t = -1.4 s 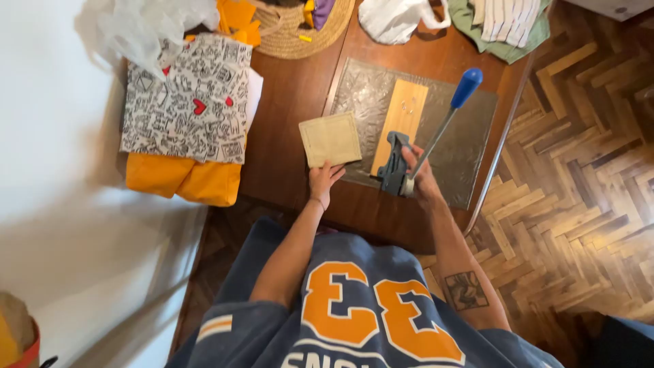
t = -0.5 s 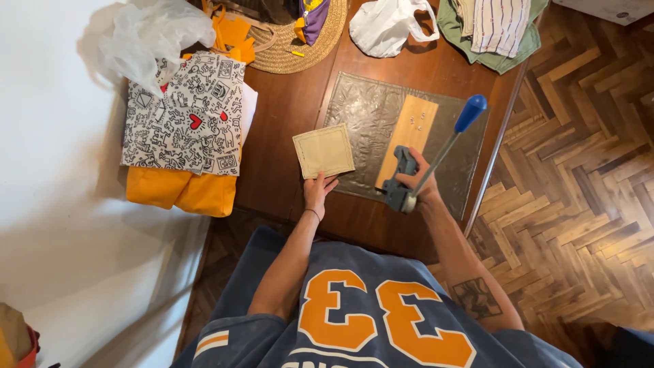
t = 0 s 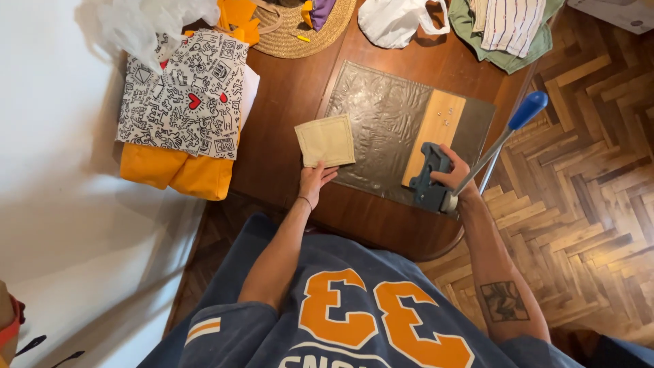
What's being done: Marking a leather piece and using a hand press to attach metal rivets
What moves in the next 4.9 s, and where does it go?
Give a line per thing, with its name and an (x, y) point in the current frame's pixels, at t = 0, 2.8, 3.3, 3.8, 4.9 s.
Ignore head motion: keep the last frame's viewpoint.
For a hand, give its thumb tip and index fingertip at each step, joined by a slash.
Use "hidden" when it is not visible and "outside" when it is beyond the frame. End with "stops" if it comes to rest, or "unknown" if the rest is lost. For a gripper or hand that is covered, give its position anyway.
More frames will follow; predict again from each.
beige stitched leather square: (326, 141) (354, 155) stops
hand press with blue handle: (435, 184) (463, 179) stops
purple zippered pouch: (319, 13) (319, 13) outside (324, 14) (325, 10)
left hand: (324, 158)/(325, 154) (333, 128)/(328, 105) (336, 6)/(338, 3) (326, 51)/(341, 39) (329, 52)/(329, 39)

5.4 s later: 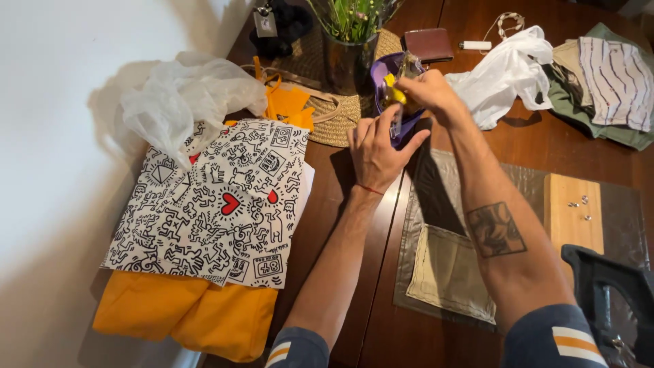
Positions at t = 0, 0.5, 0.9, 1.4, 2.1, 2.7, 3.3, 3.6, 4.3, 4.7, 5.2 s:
purple zippered pouch: (398, 97) (396, 104) (407, 104) (409, 126) (409, 126) (408, 108) (408, 139) (411, 135) (405, 135) (403, 135) (394, 135)
gold-handled scissors: hidden (409, 107) (376, 185) (345, 233) (340, 242) stops
left hand: (425, 133)/(398, 107) (397, 131)/(392, 118) (342, 190)/(338, 179) (371, 193)/(365, 192) (363, 189)/(351, 163) (408, 155)/(404, 153) (414, 155)/(404, 109) (388, 132)/(401, 109) (408, 142)/(396, 107) (378, 137)/(392, 100) (375, 134)/(383, 100)
right hand: (396, 85)/(409, 94) (407, 74)/(413, 84) (437, 80)/(434, 59) (453, 241)/(457, 214) (425, 265)/(424, 222) (432, 141)/(441, 124) (429, 140)/(441, 117) (430, 149)/(432, 141) (408, 162)/(402, 132) (408, 152)/(410, 138) (387, 156)/(400, 127)

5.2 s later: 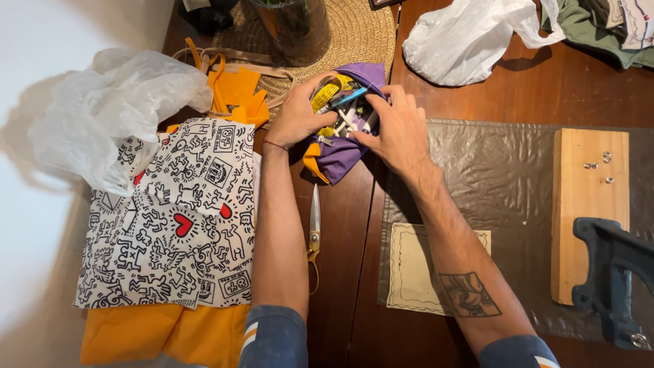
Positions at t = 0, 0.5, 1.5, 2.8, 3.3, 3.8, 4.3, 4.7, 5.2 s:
purple zippered pouch: (346, 121) (354, 123) (363, 75) (354, 92) (343, 101) (360, 100) (364, 116) (350, 116) (350, 116)
white tailor's chalk: hidden hidden hidden hidden (358, 95) (457, 161) (450, 250) (450, 245) (435, 207)
left hand: (334, 115)/(338, 69) (336, 109)/(347, 67) (324, 83)/(349, 28) (328, 94)/(353, 42) (322, 88)/(322, 41) (393, 115)/(366, 108) (366, 109)/(353, 88) (372, 120)/(331, 80) (304, 151)/(276, 114)
right hand: (355, 136)/(367, 99) (369, 143)/(386, 98) (388, 115)/(377, 91) (357, 105)/(361, 102) (355, 98)/(357, 92) (455, 174)/(464, 166) (452, 271)/(469, 236) (448, 253)/(467, 217) (427, 219)/(427, 202)

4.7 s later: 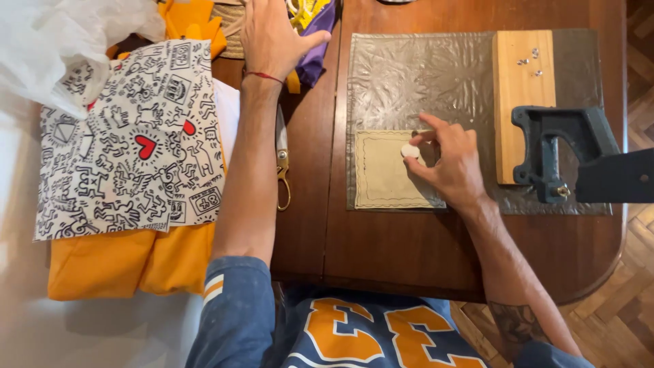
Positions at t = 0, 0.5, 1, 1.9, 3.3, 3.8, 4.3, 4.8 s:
purple zippered pouch: (313, 36) (313, 36) (313, 10) outside hidden hidden hidden hidden
white tailor's chalk: (410, 151) (393, 112) hidden hidden (391, 110) stops
small yellow seam ripper: hidden hidden hidden (274, 35) (384, 187) (396, 192) (391, 194) (387, 192)
left hand: (328, 35)/outside (265, 63)/(233, 20) (296, 58)/(297, 43) (275, 42)/(268, 49) (361, 199)/(358, 197) (360, 196)/(353, 187) stops
right hand: (407, 154)/(420, 114) (385, 118)/(383, 98) (324, 96)/(342, 39) (296, 23)/outside (382, 191)/(383, 184) (383, 195)/(382, 185) (381, 195)/(381, 191) (379, 193)/(377, 192)

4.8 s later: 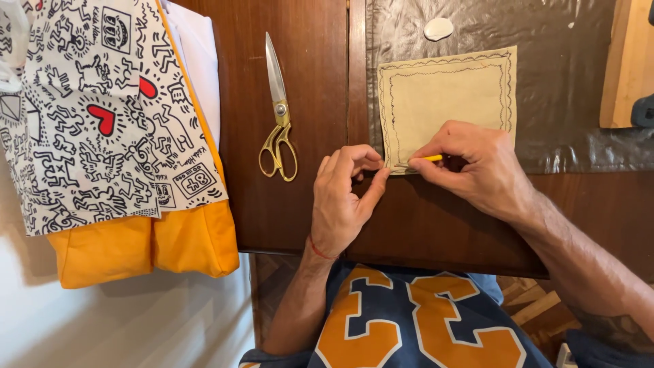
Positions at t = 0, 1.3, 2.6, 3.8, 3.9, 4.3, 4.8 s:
beige stitched leather square: (448, 109) (434, 115) (447, 115) (433, 127) (427, 124) (421, 106) (430, 100)
small yellow seam ripper: (429, 158) (413, 162) (411, 165) (421, 91) (420, 94) (418, 94) (407, 93)
left hand: (390, 169)/(379, 159) (388, 167)/(391, 153) (387, 159)/(389, 153) (381, 71)/(377, 68) (380, 72)/(379, 65) (378, 73)/(376, 67) (377, 69)/(380, 61)
right hand: (418, 161)/(415, 160) (416, 167)/(411, 158) (415, 170)/(409, 158) (406, 89)/(413, 87) (406, 91)/(413, 87) (406, 88)/(416, 83) (403, 89)/(408, 83)

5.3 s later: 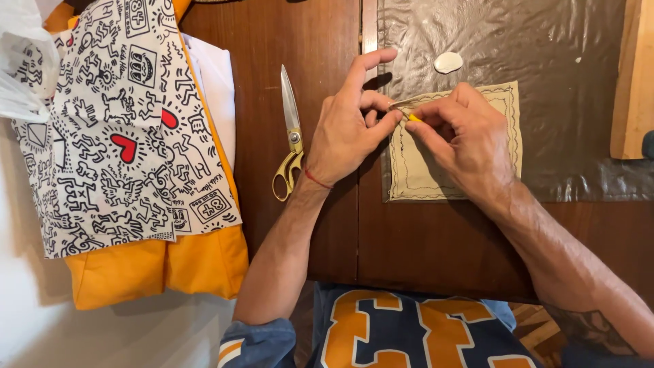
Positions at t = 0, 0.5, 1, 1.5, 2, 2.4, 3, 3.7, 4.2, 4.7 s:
beige stitched leather square: (455, 144) (455, 143) (450, 146) (456, 155) (467, 174) stops
small yellow seam ripper: (414, 119) (410, 118) (440, 133) (481, 201) (442, 151) (445, 149) (443, 152) (428, 150) (419, 151) (416, 152)
left hand: (397, 114)/(394, 57) (398, 116)/(397, 61) (398, 121)/(402, 82) (383, 151)/(370, 162) (407, 159)/(395, 128) (401, 141)/(392, 140) (399, 136)/(387, 142) (396, 135)/(387, 141) (394, 134)/(387, 140) (401, 134)/(393, 137)
right hand: (408, 121)/(417, 113) (405, 123)/(415, 114) (433, 139)/(444, 132) (479, 206)/(474, 187) (431, 152)/(437, 146) (434, 151)/(433, 142) (433, 148)/(429, 143) (423, 155)/(424, 141) (417, 149)/(419, 142) (416, 150)/(418, 142)

